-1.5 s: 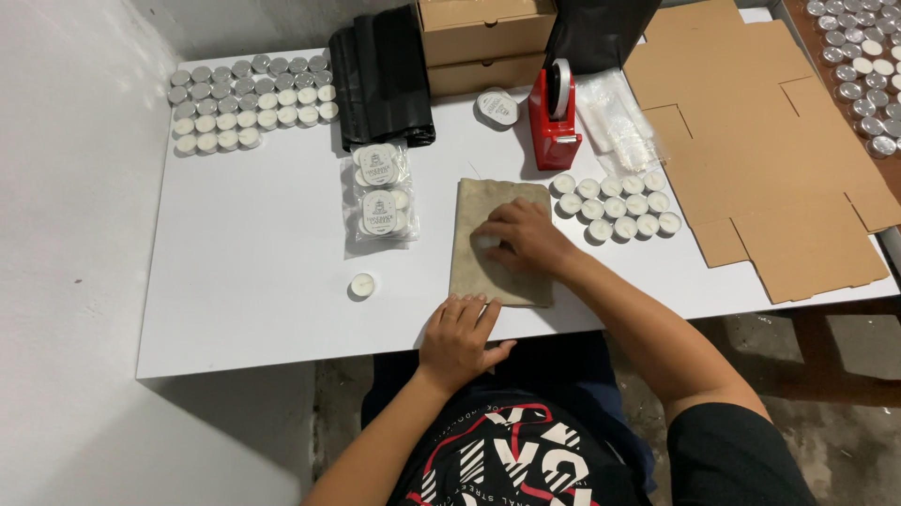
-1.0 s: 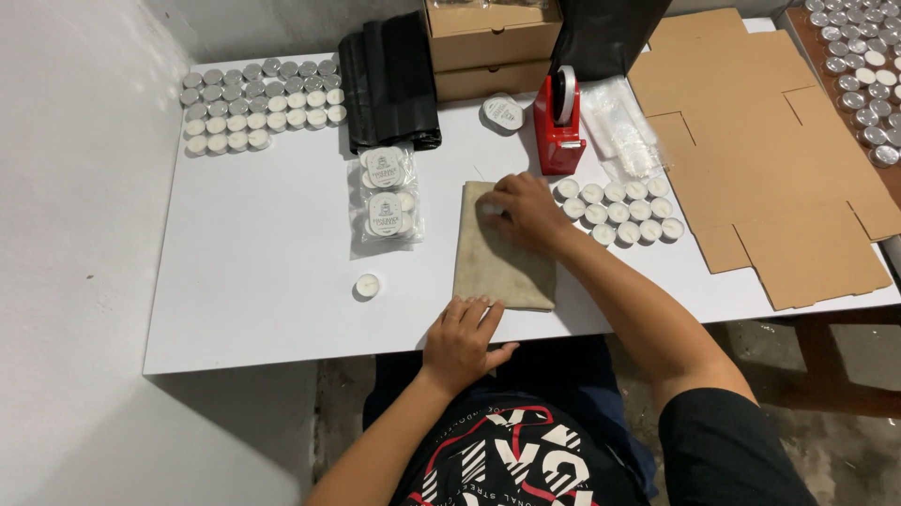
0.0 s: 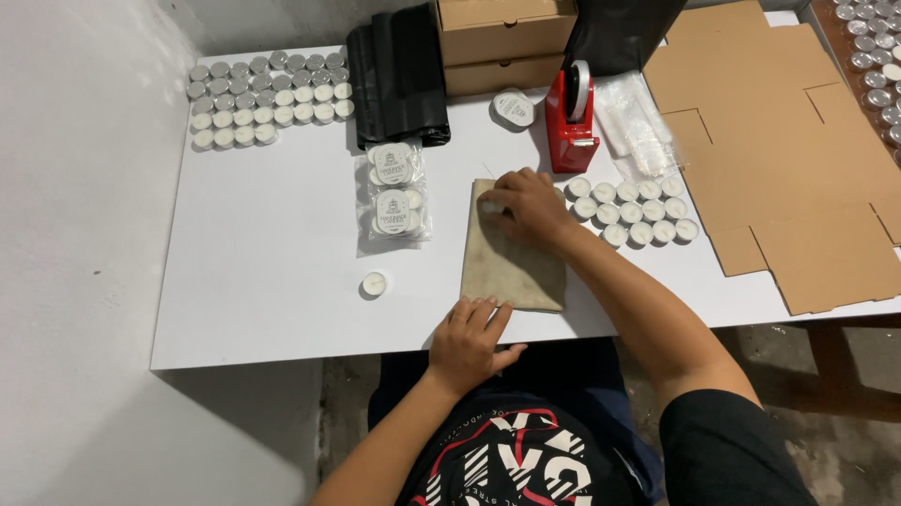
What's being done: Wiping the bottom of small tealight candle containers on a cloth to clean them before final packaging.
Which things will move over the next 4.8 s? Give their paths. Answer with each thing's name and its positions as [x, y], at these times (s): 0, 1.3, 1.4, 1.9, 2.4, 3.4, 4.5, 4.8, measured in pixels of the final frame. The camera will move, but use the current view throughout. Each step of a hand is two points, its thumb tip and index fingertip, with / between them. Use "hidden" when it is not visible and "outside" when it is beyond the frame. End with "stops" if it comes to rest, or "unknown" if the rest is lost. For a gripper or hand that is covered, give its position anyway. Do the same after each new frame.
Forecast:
white tealight candle in metal cup: [491, 205] [485, 243] [478, 279] [484, 282] [498, 264] [522, 237] [506, 244] [506, 251]
right hand: [489, 219]/[486, 199] [484, 252]/[478, 231] [475, 292]/[467, 269] [479, 297]/[475, 275] [494, 280]/[491, 255] [520, 249]/[518, 227] [502, 254]/[500, 234] [504, 266]/[504, 237]

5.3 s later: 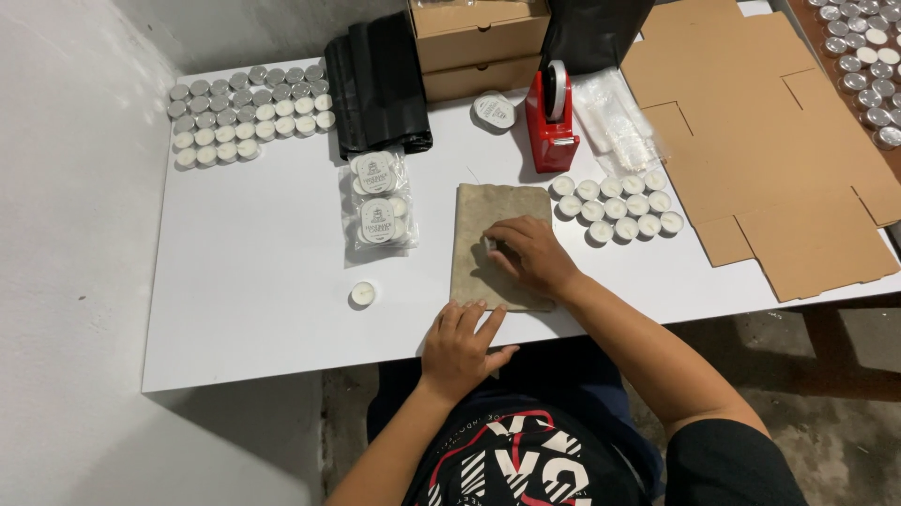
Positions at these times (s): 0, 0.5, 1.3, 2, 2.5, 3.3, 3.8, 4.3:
right hand: [490, 252]/[486, 234] [492, 244]/[490, 237] [485, 272]/[489, 252] [485, 269]/[492, 252] [485, 273]/[490, 255] [483, 274]/[486, 247] [491, 255]/[489, 242] [495, 244]/[492, 238]

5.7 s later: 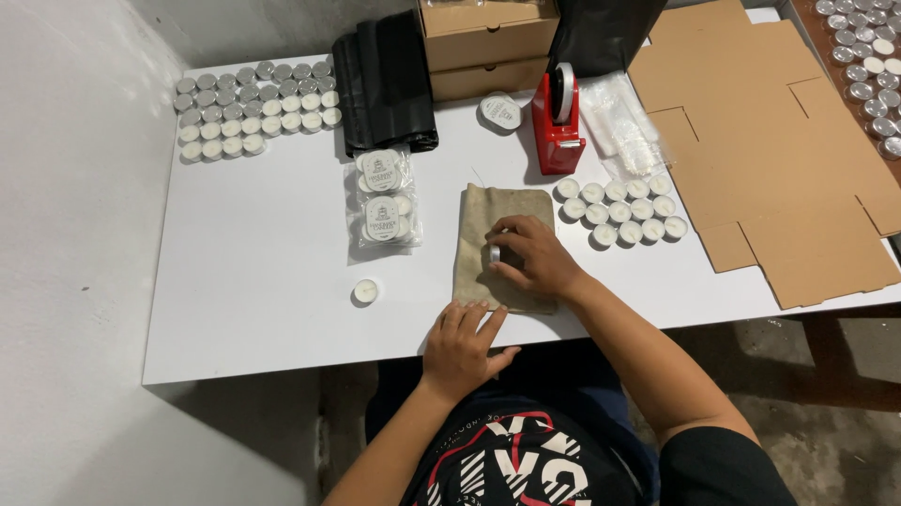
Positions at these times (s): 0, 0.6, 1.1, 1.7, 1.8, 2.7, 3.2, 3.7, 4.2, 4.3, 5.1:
white tealight candle in metal cup: [496, 254] [491, 262] [486, 267] [479, 234] [486, 211] [477, 248] [497, 204] [500, 259] [505, 210] [502, 250] [504, 270]
left hand: [516, 344]/[502, 309] [515, 344]/[502, 308] [517, 344]/[500, 312] [517, 342]/[501, 310] [517, 343]/[501, 309] [512, 343]/[500, 311] [508, 346]/[510, 303] [506, 349]/[506, 309] [500, 346]/[512, 300] [503, 348]/[510, 306] [490, 341]/[497, 327]
right hand: [490, 263]/[490, 241] [484, 276]/[490, 255] [485, 280]/[476, 256] [480, 246]/[473, 226] [486, 220]/[480, 202] [478, 259]/[469, 237] [492, 214]/[492, 196] [502, 268]/[492, 249] [505, 222]/[499, 203] [506, 263]/[495, 242] [506, 282]/[498, 263]

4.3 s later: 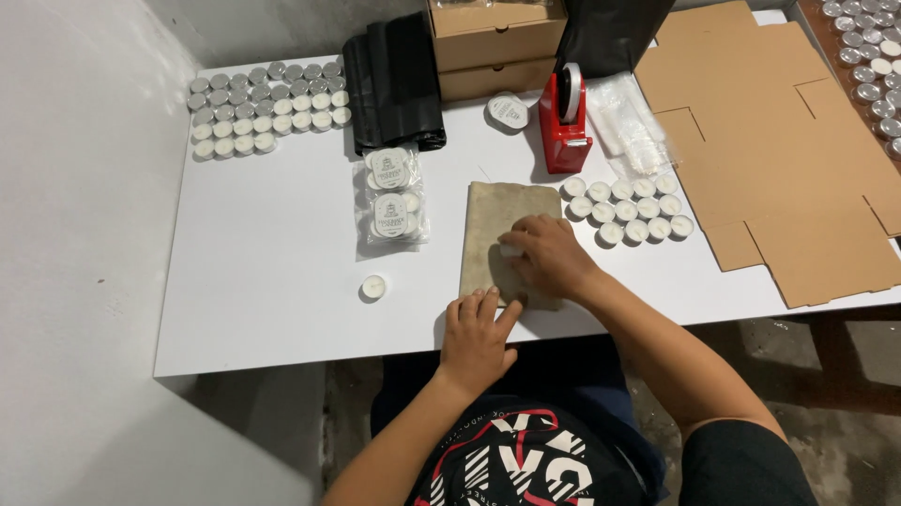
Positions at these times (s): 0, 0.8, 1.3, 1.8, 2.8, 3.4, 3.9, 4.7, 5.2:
white tealight candle in metal cup: [510, 249] [511, 269] [517, 202] [510, 212] [477, 220] [479, 188] [512, 248] [541, 264] [540, 216]
left hand: [510, 346]/[518, 304] [498, 339]/[504, 325] [495, 337]/[523, 299] [496, 335]/[523, 301] [492, 335]/[514, 314] [495, 330]/[527, 297] [506, 321]/[515, 315] [497, 321]/[519, 305] [497, 323]/[523, 300]
right hand: [513, 262]/[504, 242] [513, 280]/[506, 262] [517, 212]/[511, 194] [510, 223]/[504, 207] [471, 230]/[467, 213] [476, 198]/[472, 181] [510, 259]/[506, 242] [536, 273]/[533, 255] [541, 227]/[534, 206]

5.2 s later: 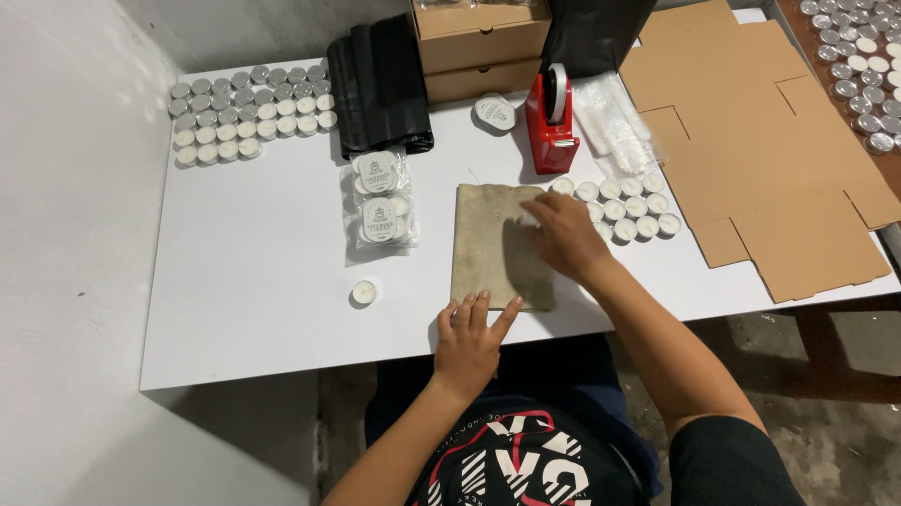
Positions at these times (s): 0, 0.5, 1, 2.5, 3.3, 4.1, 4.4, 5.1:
white tealight candle in metal cup: [529, 218] [522, 196] [530, 227] [576, 226] stops
white tealight candle in metal cup: [363, 292] [363, 292] [363, 292] [365, 293] [490, 273] [477, 275] [483, 226] [479, 202]
left hand: [489, 326]/[515, 303] [489, 329]/[517, 299] [488, 326]/[494, 339] [375, 306]/[379, 291] [507, 334]/[489, 302] [509, 335]/[484, 312] [501, 330]/[485, 308] [501, 328]/[485, 308]
right hand: [530, 229]/[523, 208] [528, 206]/[519, 186] [546, 217]/[520, 213] [617, 235]/[615, 233] [495, 287]/[489, 264] [479, 291]/[471, 265] [485, 240]/[480, 216] [481, 214]/[477, 191]

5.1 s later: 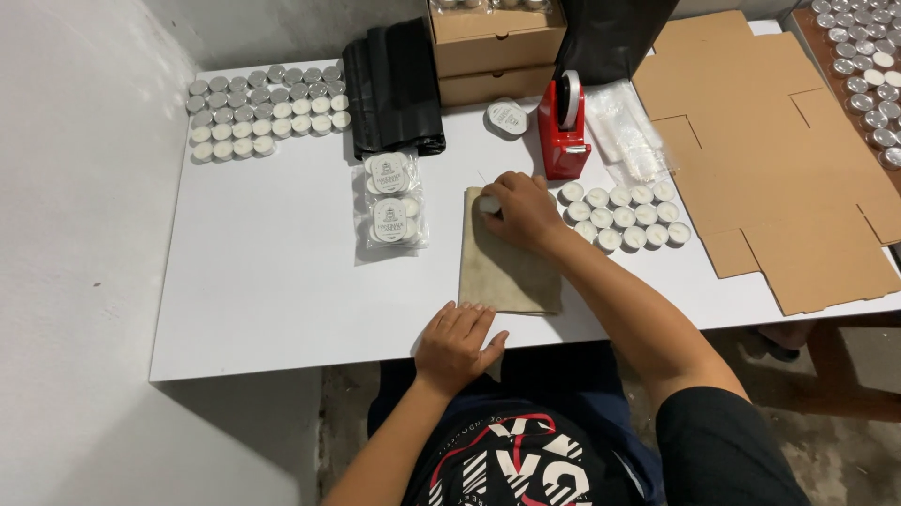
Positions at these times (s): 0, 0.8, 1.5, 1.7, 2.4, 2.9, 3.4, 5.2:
white tealight candle in metal cup: [489, 205] [487, 218] [485, 250] [487, 242] [485, 236] [487, 234] [487, 245] [488, 250]
left hand: [507, 332]/[492, 311] [506, 329]/[492, 309] [505, 331]/[492, 311] [506, 331]/[492, 311] [506, 331]/[492, 311] [506, 331]/[492, 311] [506, 330]/[493, 309] outside
right hand: [490, 217]/[486, 195] [484, 234]/[483, 208] [482, 256]/[483, 237] [494, 241]/[484, 228] [484, 251]/[484, 224] [485, 238]/[483, 226] [488, 234]/[484, 230] [480, 257]/[486, 243]

